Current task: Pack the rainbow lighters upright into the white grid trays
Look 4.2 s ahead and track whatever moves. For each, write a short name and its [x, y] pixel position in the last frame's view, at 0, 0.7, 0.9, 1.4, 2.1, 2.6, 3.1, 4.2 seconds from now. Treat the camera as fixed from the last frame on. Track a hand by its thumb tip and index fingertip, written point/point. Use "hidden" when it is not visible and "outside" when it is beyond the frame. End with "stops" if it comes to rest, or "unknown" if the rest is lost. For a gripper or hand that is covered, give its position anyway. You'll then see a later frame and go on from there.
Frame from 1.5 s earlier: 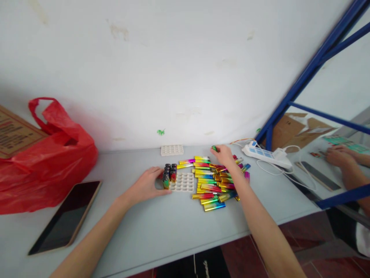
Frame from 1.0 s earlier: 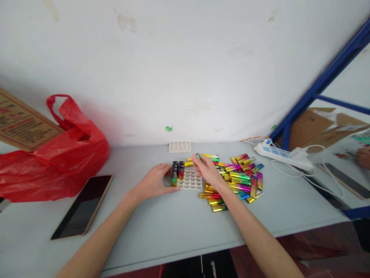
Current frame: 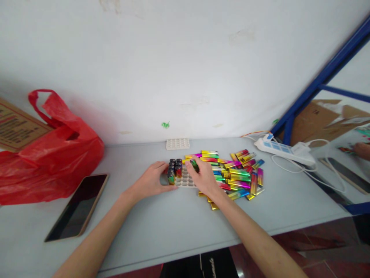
green-gold lighter: [195, 165] [184, 174] [180, 175] stops
purple-gold lighter: hidden hidden hidden hidden [224, 160] [214, 151] [191, 155] [201, 163]
right hand: [186, 162]/[188, 169] [179, 177]/[182, 177] [176, 178]/[180, 176] [211, 155]/[211, 154] [221, 159]/[218, 160] [219, 144]/[219, 135] [196, 156]/[197, 155] [192, 161]/[199, 172]

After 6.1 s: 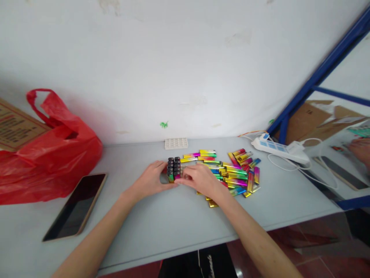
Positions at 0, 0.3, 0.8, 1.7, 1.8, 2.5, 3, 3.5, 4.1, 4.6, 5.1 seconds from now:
white grid tray with lighters: [178, 179] [184, 174] [184, 175] [184, 174] [184, 175] [183, 175] [183, 178] [182, 179] [184, 179] [184, 178] [183, 175]
silver-gold lighter: hidden [206, 152] [208, 154] [198, 154] [197, 157] [196, 165] [194, 160] [187, 164] [183, 165] stops
silver-gold lighter: hidden hidden hidden hidden hidden hidden hidden hidden hidden [190, 157] [194, 149]
right hand: [175, 179]/[184, 182] [211, 153]/[208, 149] [212, 154]/[210, 154] [192, 152]/[194, 161] [188, 155]/[198, 167] [185, 161]/[197, 173] [188, 158]/[190, 165] [184, 164]/[186, 168] [199, 154]/[194, 151] [194, 160]/[192, 157] [198, 147]/[197, 148]

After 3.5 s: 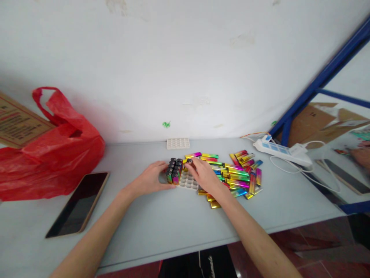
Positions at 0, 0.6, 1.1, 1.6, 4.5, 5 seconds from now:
silver-gold lighter: hidden hidden [192, 157] [196, 149] [184, 166] [184, 166]
right hand: [185, 164]/[188, 168] [201, 154]/[196, 151] [196, 160]/[194, 157] [200, 147]/[199, 148] [213, 159]/[212, 159] [218, 152]/[215, 153]

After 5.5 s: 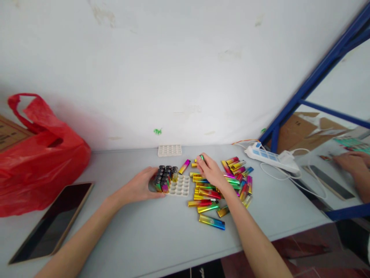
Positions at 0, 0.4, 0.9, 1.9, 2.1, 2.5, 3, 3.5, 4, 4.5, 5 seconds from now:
green-gold lighter: [202, 159] [197, 168] [194, 170] [179, 179] [177, 179] [175, 177] stops
silver-gold lighter: hidden hidden hidden hidden hidden hidden hidden [239, 164] [232, 158] [187, 160] [192, 170]
right hand: [196, 157]/[199, 166] [189, 164]/[196, 175] [185, 168]/[190, 177] [175, 183]/[180, 186] [172, 183]/[178, 184] [173, 176]/[182, 183] [201, 152]/[201, 167] [233, 162]/[242, 155] [231, 154]/[235, 147] [180, 157]/[183, 164] [183, 168]/[192, 178]

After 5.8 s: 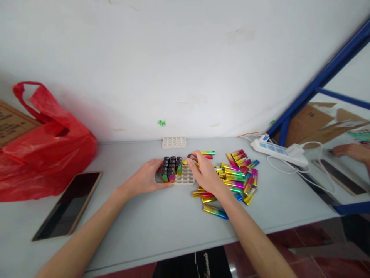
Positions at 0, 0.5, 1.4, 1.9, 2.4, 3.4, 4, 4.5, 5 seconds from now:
silver-gold lighter: [193, 159] [183, 171] [179, 173] [179, 173] [179, 173] [179, 173] [179, 173] [179, 173] hidden
red-gold lighter: [208, 157] [208, 157] [204, 156] [206, 151] [204, 153] [200, 165] [194, 163] [182, 173] [178, 175]
right hand: [187, 160]/[186, 161] [178, 171]/[185, 178] [206, 157]/[203, 156] [206, 152]/[205, 151] [201, 148]/[200, 153] [196, 150]/[199, 171] [192, 155]/[189, 165] [179, 172]/[182, 177] [171, 180]/[184, 182]

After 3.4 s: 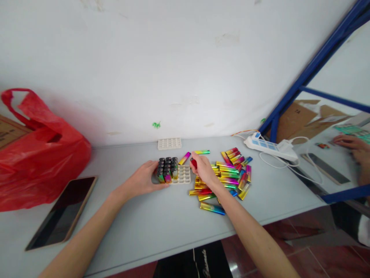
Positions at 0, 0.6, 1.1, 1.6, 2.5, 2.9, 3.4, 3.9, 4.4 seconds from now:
red-gold lighter: [194, 164] [188, 162] [177, 173] [174, 175] [171, 178] stops
green-gold lighter: hidden hidden hidden hidden [230, 173] [229, 168] [196, 143] [190, 159] [189, 163]
right hand: [191, 150]/[194, 170] [187, 154]/[184, 164] [175, 172]/[178, 176] [167, 180]/[180, 181] [234, 175]/[231, 174] [228, 171]/[228, 169] [197, 133]/[193, 139] [180, 155]/[192, 167] [180, 160]/[189, 170]

